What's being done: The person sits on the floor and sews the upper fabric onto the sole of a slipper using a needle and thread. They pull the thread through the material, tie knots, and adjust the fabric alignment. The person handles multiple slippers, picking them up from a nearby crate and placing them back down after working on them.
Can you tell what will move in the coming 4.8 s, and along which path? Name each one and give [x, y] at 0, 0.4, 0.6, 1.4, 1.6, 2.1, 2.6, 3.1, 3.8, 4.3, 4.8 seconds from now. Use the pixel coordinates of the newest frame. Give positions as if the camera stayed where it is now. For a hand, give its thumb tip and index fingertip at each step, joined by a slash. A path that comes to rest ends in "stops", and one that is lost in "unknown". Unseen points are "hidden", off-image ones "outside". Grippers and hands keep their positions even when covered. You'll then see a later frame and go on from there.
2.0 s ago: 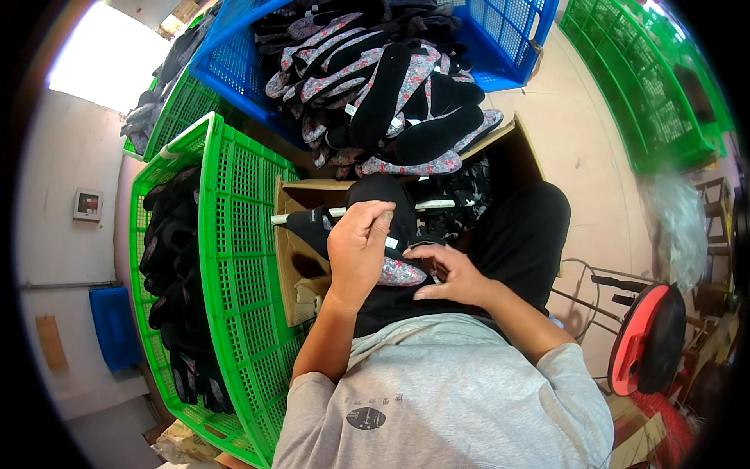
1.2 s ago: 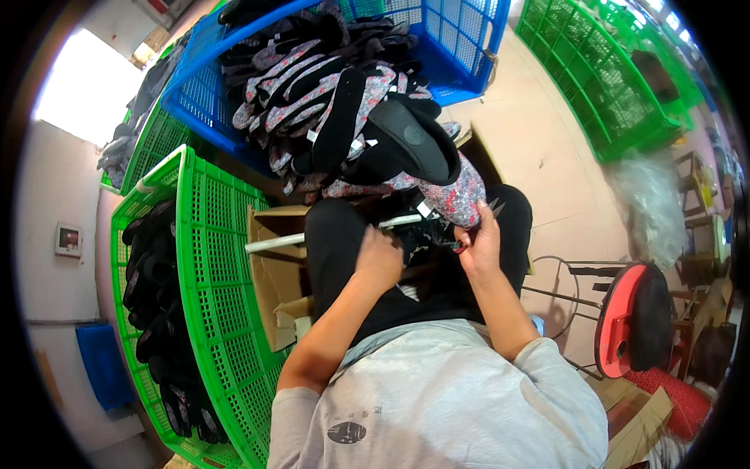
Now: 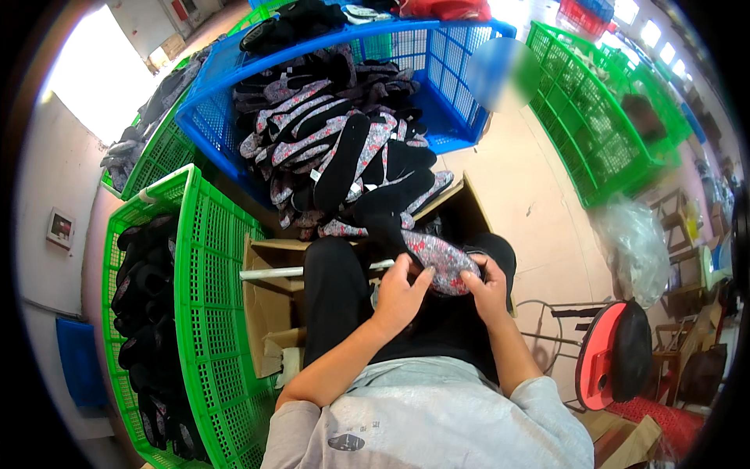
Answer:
black slipper with floral lining: [424, 252] [408, 303] [380, 318] [355, 310] [346, 296] [336, 276] [336, 276] [340, 286] stops
small thread snips: [480, 267] [450, 274] [430, 278] [363, 290] [361, 273] [357, 251] [358, 252] [362, 272] [365, 283] [391, 269] hidden
left hand: [426, 270]/[421, 264] [396, 288]/[397, 292] [373, 302]/[366, 307] [339, 299]/[335, 303] [329, 287]/[323, 286] [335, 304]/[330, 298] [333, 301]/[329, 297] [337, 312]/[327, 319] [338, 304]/[330, 293] [339, 307]/[332, 293] [343, 302]/[334, 288]
right hand: [461, 274]/[462, 260] [425, 313]/[427, 299] [394, 336]/[396, 320] [352, 298]/[358, 297] [343, 280]/[347, 281] [338, 257]/[347, 263] [340, 256]/[346, 264] [348, 274]/[352, 278] [346, 290]/[352, 291] [378, 271]/[378, 259] [377, 294]/[367, 273]

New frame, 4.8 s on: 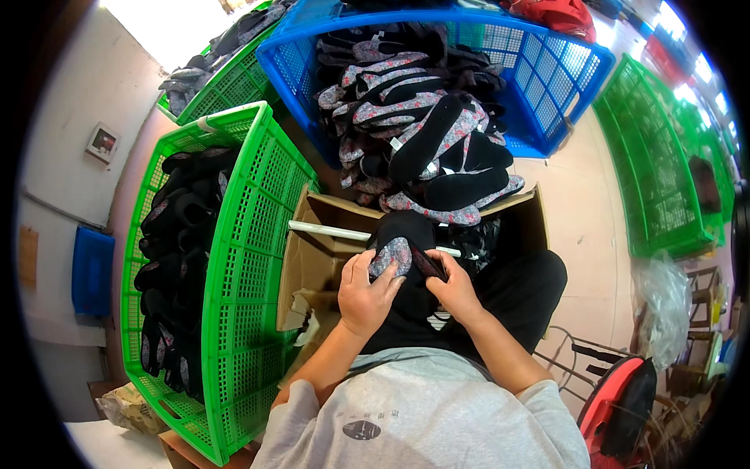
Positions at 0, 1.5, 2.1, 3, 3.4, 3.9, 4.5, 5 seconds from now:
black slipper with floral lining: [401, 258] [394, 255] [390, 284] [404, 282] [406, 284] [394, 273] [400, 271] [407, 278]
small thread snips: hidden hidden [449, 294] [467, 276] [463, 283] [450, 313] [459, 306] [468, 292]
left hand: [398, 280]/[394, 264] [361, 245]/[362, 237] [344, 242]/[355, 210] [345, 226]/[347, 229] [349, 229]/[355, 240] [314, 237]/[327, 251] [336, 239]/[341, 235] [380, 257]/[381, 243]
right hand: [432, 280]/[427, 257] [416, 287]/[410, 271] [440, 304]/[430, 294] [452, 279]/[451, 279] [447, 277]/[447, 282] [453, 279]/[443, 284] [467, 274]/[452, 274] [466, 275]/[456, 272]

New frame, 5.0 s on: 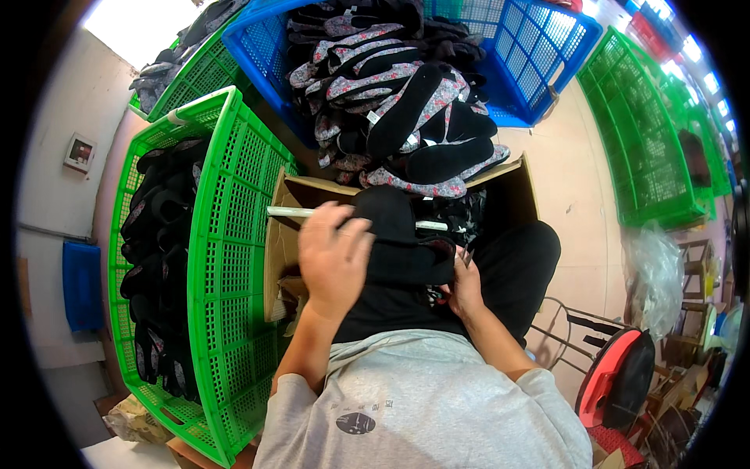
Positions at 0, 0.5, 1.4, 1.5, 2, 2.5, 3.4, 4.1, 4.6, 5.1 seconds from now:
black slipper with floral lining: [393, 258] [387, 254] [371, 252] [371, 257] [373, 264] [372, 264] [410, 217] [387, 276] [379, 287] [421, 299]
small thread snips: [458, 267] [458, 268] [459, 265] [459, 264] [447, 260] [449, 262] [452, 266] [472, 259] [470, 253] [525, 239]
left hand: [362, 238]/[361, 223] [414, 214]/[415, 211] [434, 285]/[430, 277] [439, 290]/[433, 282] [436, 296]/[432, 297] [434, 317]/[424, 308] [383, 264]/[382, 258] [431, 284]/[438, 273] [445, 310]/[430, 300] [394, 281]/[393, 263]
right hand: [454, 250]/[444, 247] [451, 252]/[441, 248] [452, 259]/[439, 253] [450, 259]/[438, 256] [442, 260]/[424, 261] [422, 280]/[408, 273] [455, 254]/[437, 239] [453, 256]/[442, 244] [459, 245]/[462, 251] [515, 228]/[506, 236]

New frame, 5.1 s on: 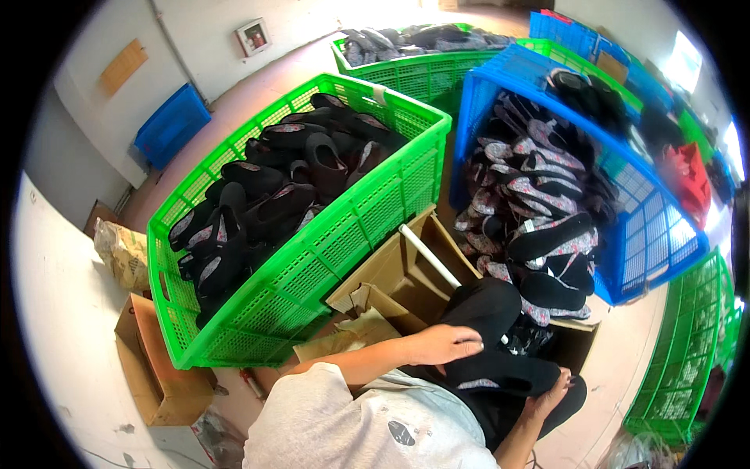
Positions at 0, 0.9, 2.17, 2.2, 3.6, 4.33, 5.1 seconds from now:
black slipper with floral lining: [502, 373] [327, 110] hidden hidden hidden hidden hidden
black slipper with floral lining: [519, 300] [519, 300] [519, 300] [519, 300] [506, 284] [466, 288] [452, 337]
small thread snips: [568, 382] [541, 375] [531, 377] [531, 377] [526, 371] [530, 373] [516, 371]
left hand: [479, 350]/[480, 338] [482, 303]/[487, 289] [516, 323]/[551, 306] [516, 320]/[550, 305] [510, 290]/[513, 287] [426, 272]/[431, 254] [413, 304]/[430, 290]
right hand: [568, 370]/[557, 373] [546, 361]/[540, 360] [529, 364]/[526, 364] [529, 364]/[526, 364] [523, 361]/[521, 361] [525, 364]/[523, 358] [510, 363]/[504, 357]

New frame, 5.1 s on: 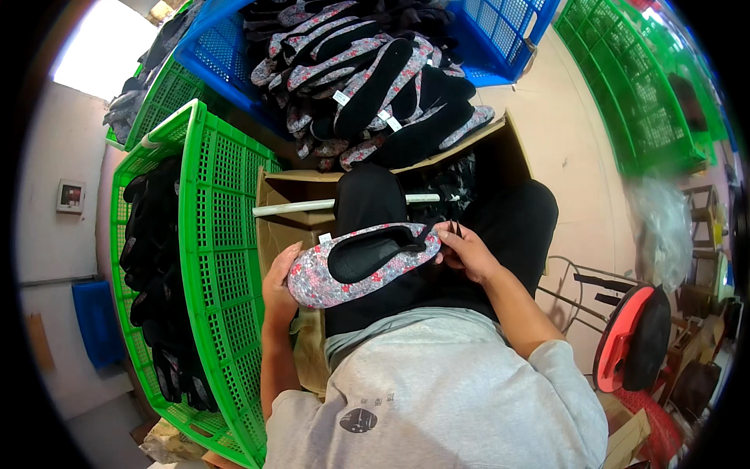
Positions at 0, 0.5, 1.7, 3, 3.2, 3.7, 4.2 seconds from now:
black slipper with floral lining: [363, 263] [363, 272] [373, 278] [376, 284] [377, 280] stops
left hand: [305, 272]/[302, 249] [286, 266]/[293, 246] [403, 227]/[402, 225] [423, 225]/[427, 221] [411, 218]/[413, 210] [419, 250]/[415, 240] [418, 233]/[409, 239]
right hand: [440, 232]/[432, 230] [434, 242]/[427, 236] [433, 242]/[428, 233] [419, 240]/[427, 245] [425, 241]/[435, 247] [432, 237]/[434, 235] [461, 235]/[448, 236]

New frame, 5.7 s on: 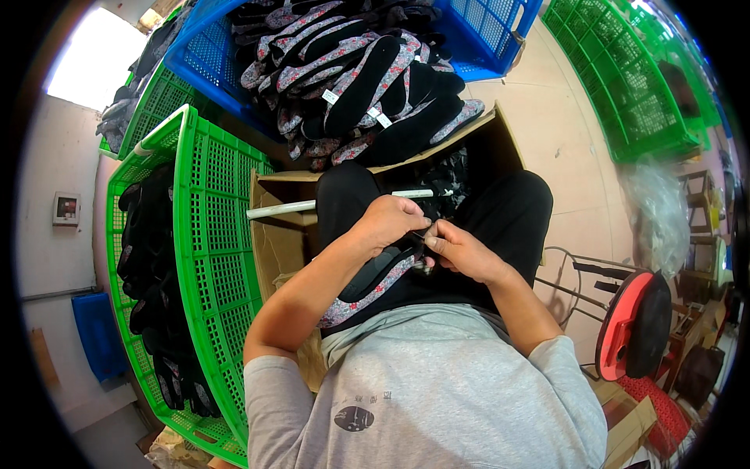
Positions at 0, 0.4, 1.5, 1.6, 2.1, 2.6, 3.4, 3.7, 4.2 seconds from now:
black slipper with floral lining: [370, 281] [371, 281] [374, 278] [375, 276] [377, 274] [368, 265] stops
small thread snips: [423, 239] [423, 237] [434, 237] [432, 242] [427, 236] [414, 243] [408, 242] [411, 239] [412, 222]
left hand: [427, 221]/[423, 227] [427, 221]/[424, 225] [397, 244]/[419, 233] [398, 249]/[419, 243] [399, 240]/[409, 233] [387, 229]/[388, 220] stops
right hand: [427, 237]/[430, 246] [427, 237]/[430, 245] [440, 238]/[435, 243] [438, 236]/[432, 242] [434, 231]/[427, 237] [411, 250]/[411, 241] [402, 245]/[405, 239] [415, 233]/[413, 230] [409, 224]/[407, 208]

